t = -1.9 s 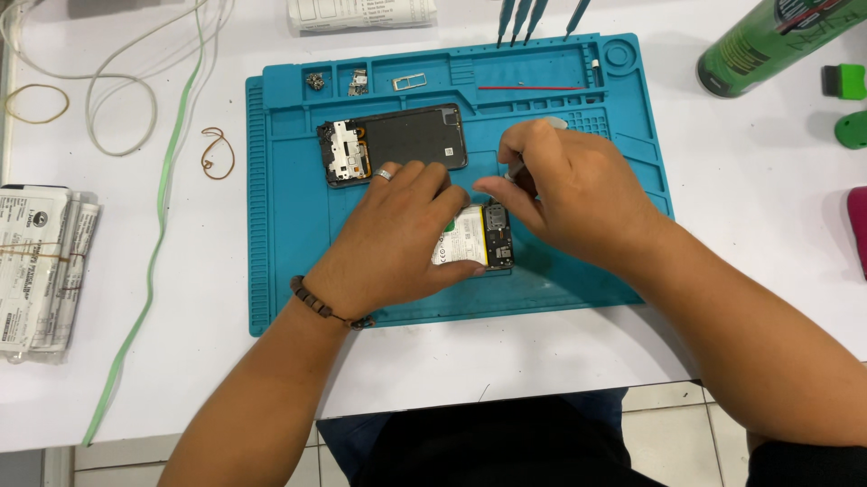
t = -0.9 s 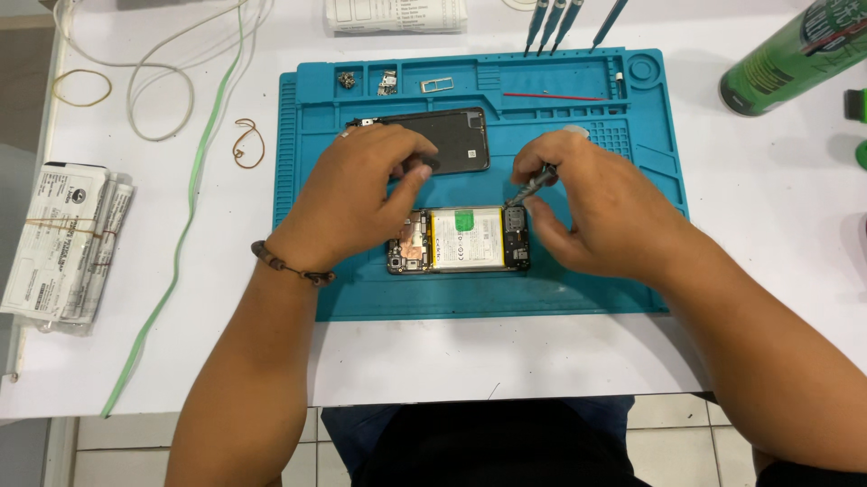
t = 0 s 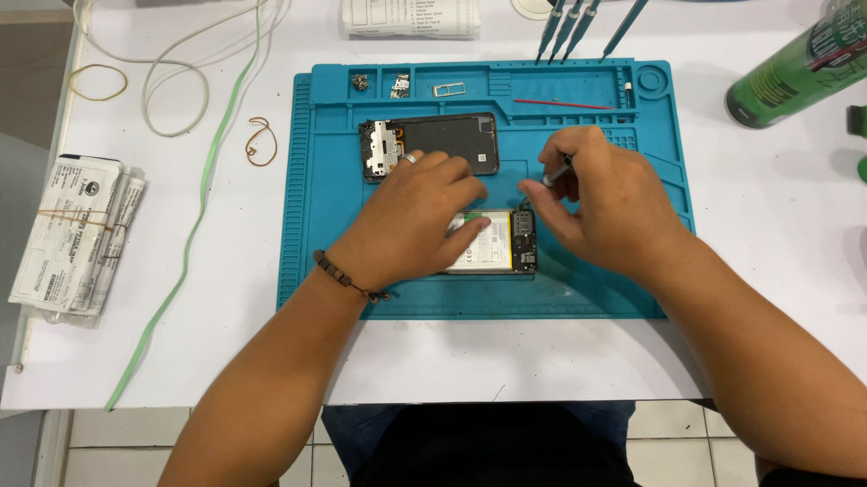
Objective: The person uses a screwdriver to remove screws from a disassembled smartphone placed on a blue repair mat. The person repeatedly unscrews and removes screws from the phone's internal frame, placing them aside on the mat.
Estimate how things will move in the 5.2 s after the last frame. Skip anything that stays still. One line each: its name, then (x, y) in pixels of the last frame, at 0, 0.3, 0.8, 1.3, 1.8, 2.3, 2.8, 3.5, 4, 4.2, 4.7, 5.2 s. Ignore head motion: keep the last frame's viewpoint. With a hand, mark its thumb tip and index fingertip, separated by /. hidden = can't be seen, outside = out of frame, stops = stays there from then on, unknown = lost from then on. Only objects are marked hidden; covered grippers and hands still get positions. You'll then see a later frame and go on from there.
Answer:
gray precision screwdriver: (553, 176) (546, 185) (548, 183) (547, 185) (545, 186) (557, 173) (588, 157) (572, 168) (563, 175) (560, 184) (559, 182) (564, 177)
black phone back cover: (429, 143) (429, 143) (451, 151) (477, 167) (477, 167) (518, 159) stops
left hand: (486, 226)/(481, 201) (484, 210)/(473, 165) (448, 188)/(445, 121) (471, 205)/(469, 142) (474, 203)/(472, 145) (507, 218)/(509, 199) (519, 191)/(509, 193) (479, 184)/(475, 178) (494, 233)/(494, 176) (494, 232)/(493, 169) (493, 233)/(494, 179) (494, 232)/(494, 178)
right hand: (528, 193)/(552, 161) (531, 209)/(539, 169) (536, 205)/(540, 172) (547, 206)/(541, 173) (547, 208)/(542, 167) (542, 201)/(551, 161) (564, 172)/(583, 142) (558, 187)/(572, 146) (540, 193)/(564, 163) (560, 206)/(554, 173) (552, 203)/(554, 173) (548, 196)/(560, 164)

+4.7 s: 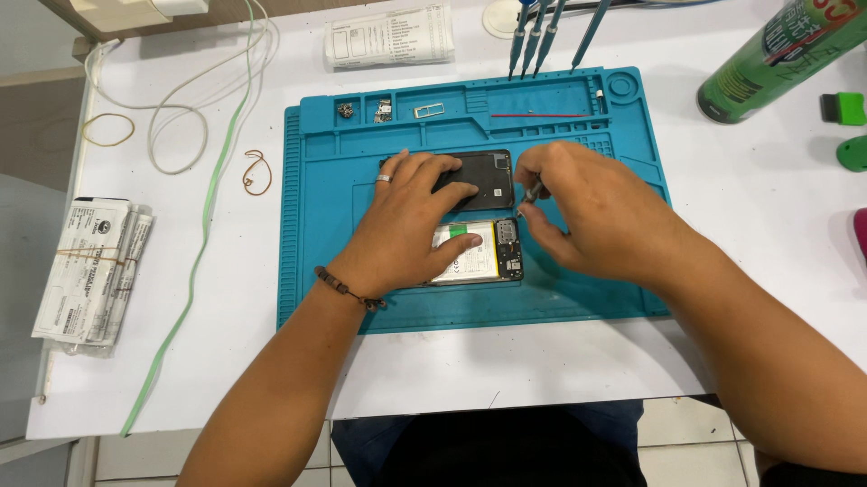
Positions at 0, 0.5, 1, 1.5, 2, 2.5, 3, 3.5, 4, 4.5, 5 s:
right hand: (528, 211)/(527, 182) (525, 204)/(533, 174) (518, 203)/(534, 172) (512, 201)/(541, 165) (519, 203)/(534, 162) (529, 212)/(524, 168) (524, 210)/(525, 171) (524, 207)/(527, 168) (520, 203)/(527, 166) (526, 207)/(525, 167) (538, 201)/(534, 171)

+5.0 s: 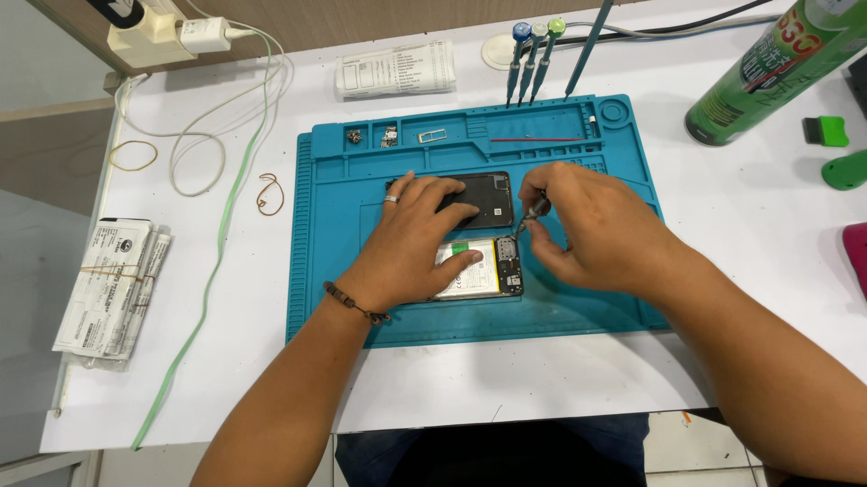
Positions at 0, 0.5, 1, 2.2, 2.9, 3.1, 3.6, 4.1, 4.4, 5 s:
gray precision screwdriver: (535, 210) (553, 189) (556, 187) (556, 182) (538, 205) (535, 207) (531, 211) (531, 216) (530, 216) (523, 230)
left hand: (473, 253)/(472, 216) (497, 243)/(498, 219) (515, 236)/(513, 236) (509, 235)/(504, 230) (445, 191)/(453, 177) (448, 199)/(459, 169) (441, 187)/(451, 175) (452, 222)/(470, 213) (448, 216)/(461, 203) (467, 235)/(474, 216)
right hand: (534, 219)/(529, 191) (546, 199)/(545, 174) (548, 192)/(552, 171) (551, 184)/(555, 161) (527, 221)/(528, 193) (523, 226)/(525, 195) (521, 226)/(521, 200) (514, 227)/(519, 203) (514, 226)/(519, 203) (512, 234)/(512, 215)

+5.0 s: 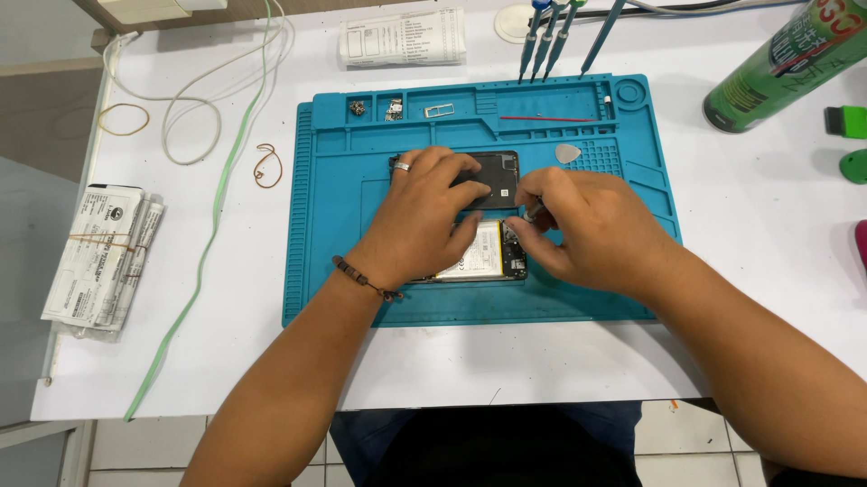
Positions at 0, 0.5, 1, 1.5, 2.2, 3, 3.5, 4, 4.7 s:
left hand: (474, 216)/(483, 196) (482, 230)/(487, 200) stops
right hand: (522, 216)/(524, 195) (520, 229)/(519, 206) (515, 231)/(528, 198) (525, 241)/(522, 217) (522, 238)/(523, 208) (518, 217)/(530, 195) (513, 234)/(523, 200) (516, 237)/(517, 205) (516, 223)/(526, 197)

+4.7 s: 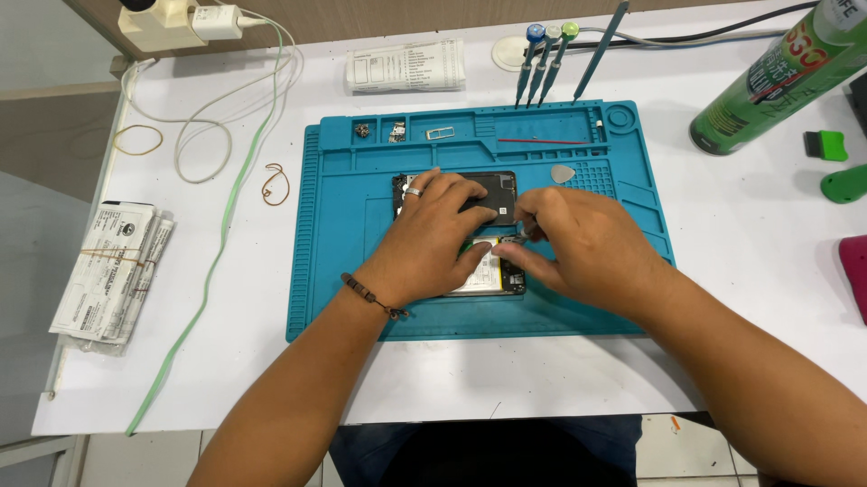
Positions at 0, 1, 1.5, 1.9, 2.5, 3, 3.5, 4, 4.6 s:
gray precision screwdriver: (523, 234) (520, 238) (526, 232) (531, 230) (531, 227) (539, 220) (552, 210) stops
left hand: (485, 245)/(489, 220) (482, 247)/(486, 221) (480, 246)/(485, 221) (482, 247)/(487, 221) (491, 258)/(495, 244) (501, 254)/(501, 250) (464, 203)/(464, 203) (469, 207)/(473, 205) (471, 221)/(477, 210)
right hand: (513, 240)/(522, 215) (522, 248)/(516, 222) (519, 245)/(517, 220) (520, 237)/(525, 212) (521, 240)/(521, 215) (528, 234)/(530, 210) (544, 213)/(544, 195) (541, 216)/(541, 197) (539, 219)/(540, 202)

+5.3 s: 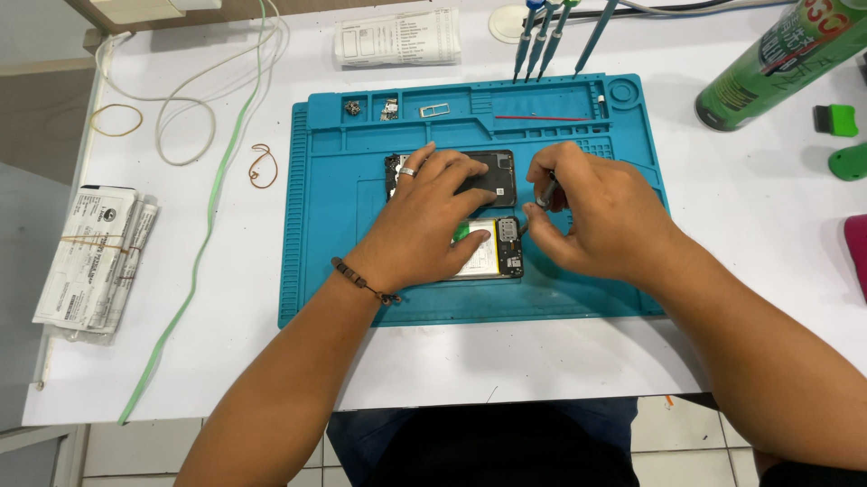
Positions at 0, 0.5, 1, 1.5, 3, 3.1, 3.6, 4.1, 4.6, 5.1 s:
gray precision screwdriver: (546, 195) (538, 210) (542, 212) (532, 223) (541, 211) (540, 214) (545, 210) (538, 216) stops
right hand: (537, 201)/(537, 178) (526, 214)/(529, 196) (536, 221)/(538, 201) (535, 236)/(529, 219) (530, 214)/(539, 197) (532, 223)/(534, 203) (532, 213)/(544, 198) (522, 222)/(535, 199) (523, 230)/(529, 202) (537, 233)/(528, 207)

